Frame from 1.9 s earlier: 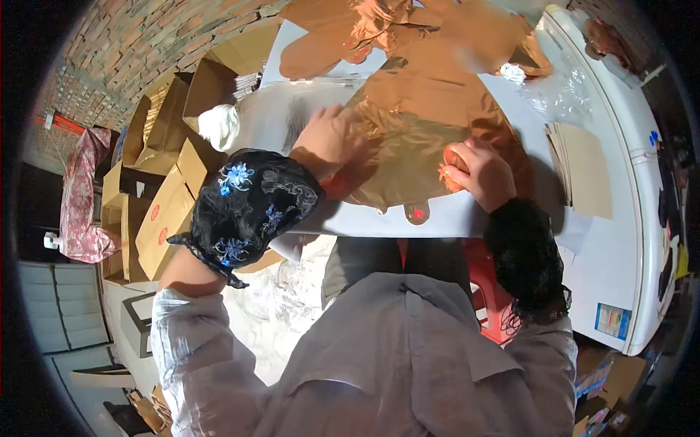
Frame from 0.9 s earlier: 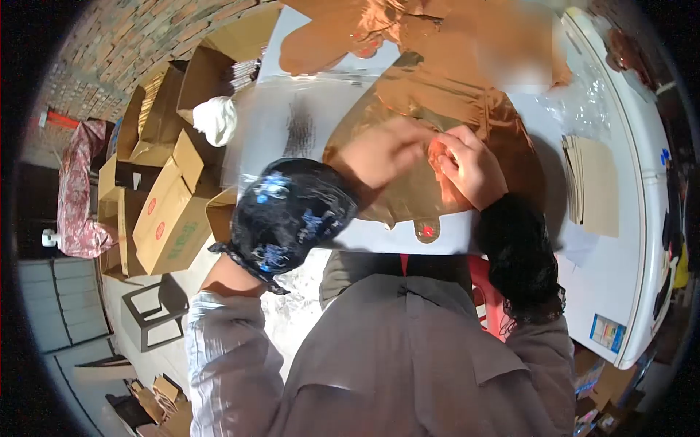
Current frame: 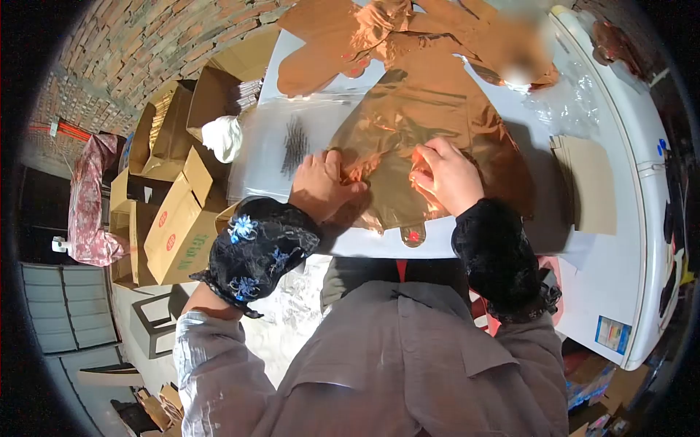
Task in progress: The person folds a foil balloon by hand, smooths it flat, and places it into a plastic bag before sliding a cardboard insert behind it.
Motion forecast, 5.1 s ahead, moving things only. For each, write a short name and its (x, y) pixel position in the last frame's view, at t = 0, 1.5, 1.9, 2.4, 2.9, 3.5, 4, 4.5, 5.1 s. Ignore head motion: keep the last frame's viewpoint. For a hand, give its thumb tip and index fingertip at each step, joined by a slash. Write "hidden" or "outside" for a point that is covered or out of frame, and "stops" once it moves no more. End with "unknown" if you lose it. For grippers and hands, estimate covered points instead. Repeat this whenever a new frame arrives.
copper foil balloon: (429, 126) (428, 127) (429, 127) (425, 128) (414, 129) (419, 129) (436, 115) (449, 114) (453, 114)
left hand: (359, 188)/(338, 164) (419, 229)/(423, 200) (421, 229)/(437, 211) (428, 244)/(432, 207) (347, 205)/(342, 183) (331, 193)/(330, 196) (404, 199)/(403, 190) (408, 182)/(419, 180) (413, 143)/(419, 131)
right hand: (416, 175)/(423, 155) (432, 164)/(422, 153) (425, 155)/(425, 141) (414, 169)/(421, 147) (414, 170)/(421, 148) (414, 170)/(422, 149) (429, 170)/(431, 152) (426, 175)/(431, 164) (430, 167)/(433, 155)

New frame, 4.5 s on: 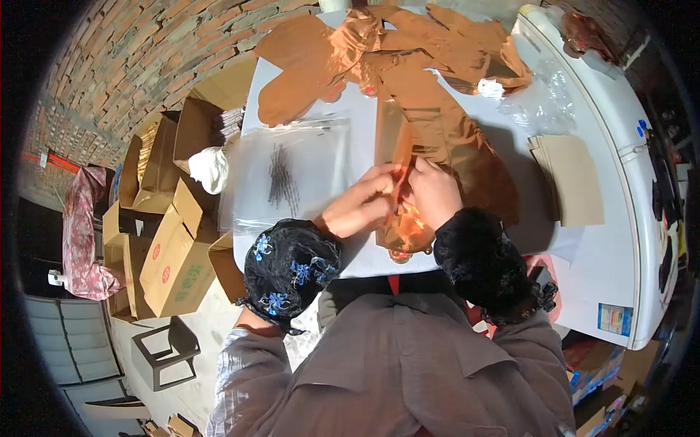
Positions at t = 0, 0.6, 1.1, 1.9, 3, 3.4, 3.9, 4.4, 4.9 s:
copper foil balloon: (424, 131) (429, 130) (424, 137) (427, 148) (426, 136) (422, 134) (430, 139) (433, 150) (420, 155)
left hand: (390, 202)/(400, 199) (392, 162)/(397, 150) (398, 161)/(403, 144) (398, 165)/(403, 145) (402, 131)/(389, 105) (398, 119)/(382, 93) (417, 192)/(423, 164) (417, 201)/(421, 168) (415, 201)/(423, 170)
right hand: (408, 193)/(412, 181) (411, 184)/(413, 172) (412, 185)/(411, 172) (420, 218)/(420, 185) (401, 238)/(413, 189) (404, 235)/(413, 187) (405, 234)/(417, 196) (444, 218)/(464, 185) (500, 199)/(512, 193)

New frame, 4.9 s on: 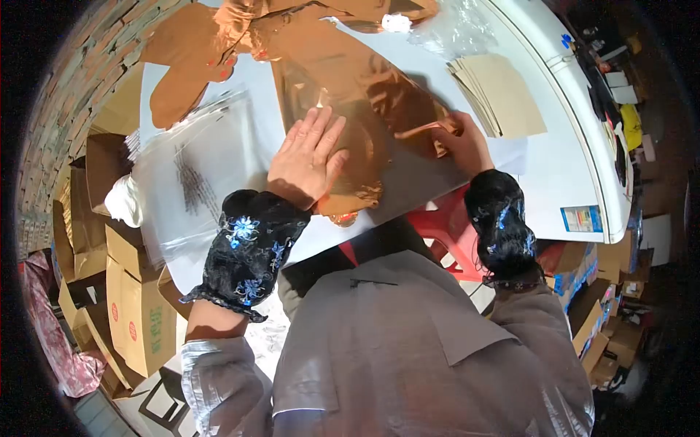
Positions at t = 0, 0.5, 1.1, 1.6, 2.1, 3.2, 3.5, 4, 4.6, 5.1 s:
copper foil balloon: (334, 104) (321, 96) (326, 97) (329, 95) (323, 92) (321, 95) (324, 91) (318, 86) (311, 75) (316, 90)
left hand: (342, 154)/(342, 118) (337, 153)/(326, 119) (316, 131)/(324, 114) (318, 126)/(323, 110) (314, 130)/(323, 114) (335, 125)/(337, 96) (332, 122)/(331, 94) stops
right hand: (434, 128)/(445, 119) (369, 146)/(372, 133) (348, 166)/(346, 156) (324, 178)/(329, 154) (319, 190)/(324, 158) (321, 187)/(322, 163) (323, 186)/(327, 165) (344, 115)/(342, 80) (290, 101)/(269, 72) (283, 76)/(267, 52)

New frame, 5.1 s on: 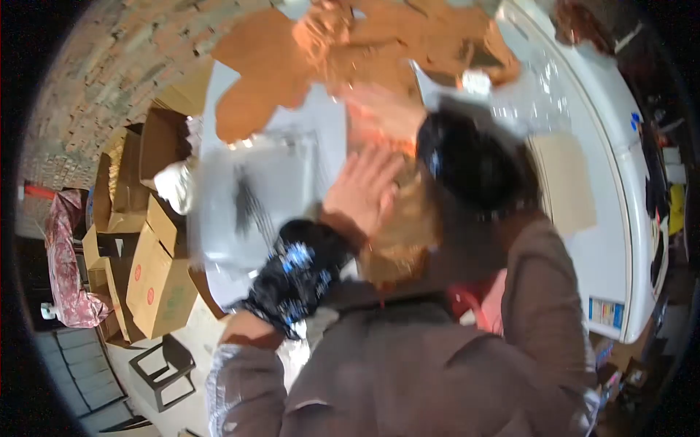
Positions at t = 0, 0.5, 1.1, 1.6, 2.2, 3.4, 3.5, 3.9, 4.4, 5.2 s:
copper foil balloon: (385, 147) (397, 171) (398, 186) (410, 165) (399, 164) (386, 160) (386, 162) (392, 205) (393, 208) (392, 226)
beige cardboard insert: (562, 181) (562, 181) (562, 181) (562, 181) (574, 190) (377, 160) (377, 157) (378, 151) stops
left hand: (391, 189)/(398, 157) (391, 188)/(399, 160) (391, 186)/(399, 157) (392, 189)/(401, 163) (391, 189)/(398, 159) (386, 193)/(395, 167) (384, 195)/(393, 170) (386, 195)/(387, 169) (380, 217)/(385, 194) (345, 238)/(347, 199)
right hand: (354, 123)/(341, 91) (425, 269)/(412, 221) (389, 314)/(376, 269) (464, 271)/(473, 231) (603, 211)/(601, 213) (390, 158)/(386, 138) (389, 156)/(386, 136) (390, 150)/(387, 132) (388, 150)/(386, 128) (379, 159)/(381, 127)

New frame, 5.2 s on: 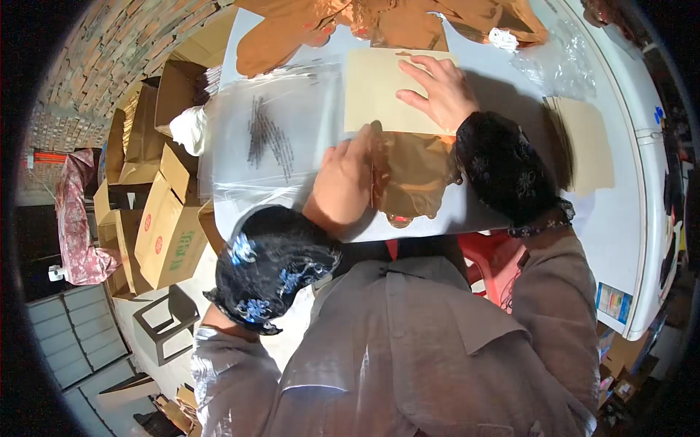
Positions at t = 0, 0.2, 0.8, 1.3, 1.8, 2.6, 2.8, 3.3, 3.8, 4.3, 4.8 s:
copper foil balloon: (412, 153) (415, 156) (411, 150) (411, 150) (418, 157) (422, 155) (424, 155) (422, 150) (432, 101) (418, 77) (415, 79)
beige cardboard insert: (400, 92) (401, 93) (398, 92) (400, 91) (400, 93) (399, 92) (402, 90) (405, 78) (398, 72) (401, 71) (405, 74)
left hand: (362, 165)/(368, 124) (378, 153)/(369, 122) (338, 181)/(331, 132) (327, 197)/(341, 141) (379, 162)/(397, 136) (382, 149)/(393, 133) (382, 150)/(395, 133) (380, 148)/(394, 129) (387, 104)/(392, 99) (383, 88)/(389, 90) (378, 88)/(373, 86)
right hand: (402, 95)/(406, 65) (403, 94)/(405, 64) (403, 95)/(406, 65) (404, 94)/(406, 65) (405, 93)/(404, 63) (404, 93)/(404, 64) (404, 93)/(406, 64) (406, 80)/(406, 52) (414, 81)/(410, 55) (431, 55)/(415, 53) (447, 46)/(442, 31)

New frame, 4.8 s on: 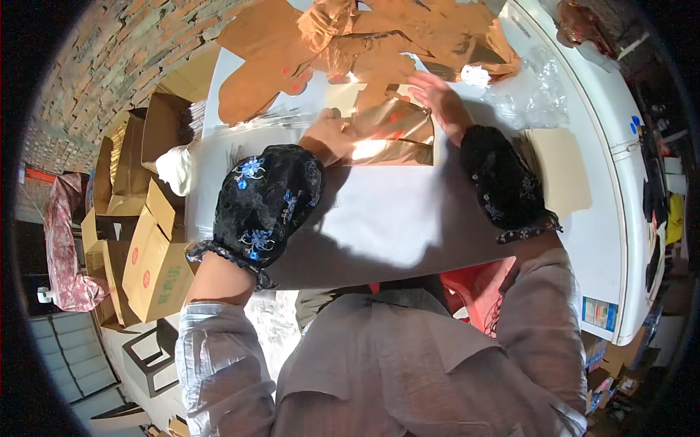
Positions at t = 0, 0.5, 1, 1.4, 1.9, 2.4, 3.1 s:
beige cardboard insert: (380, 122) (380, 122) (380, 122) (380, 122) (380, 122) (380, 122) (392, 110)
left hand: (353, 137)/(349, 134) (352, 133)/(350, 131) (356, 131)/(351, 119) (385, 192)/(366, 149) unknown
right hand: (419, 90)/(415, 74) (402, 204)/(383, 160) (401, 199)/(384, 157) (401, 198)/(382, 156) (408, 195)/(390, 153) (437, 114)/(441, 100) (439, 87)/(439, 90)

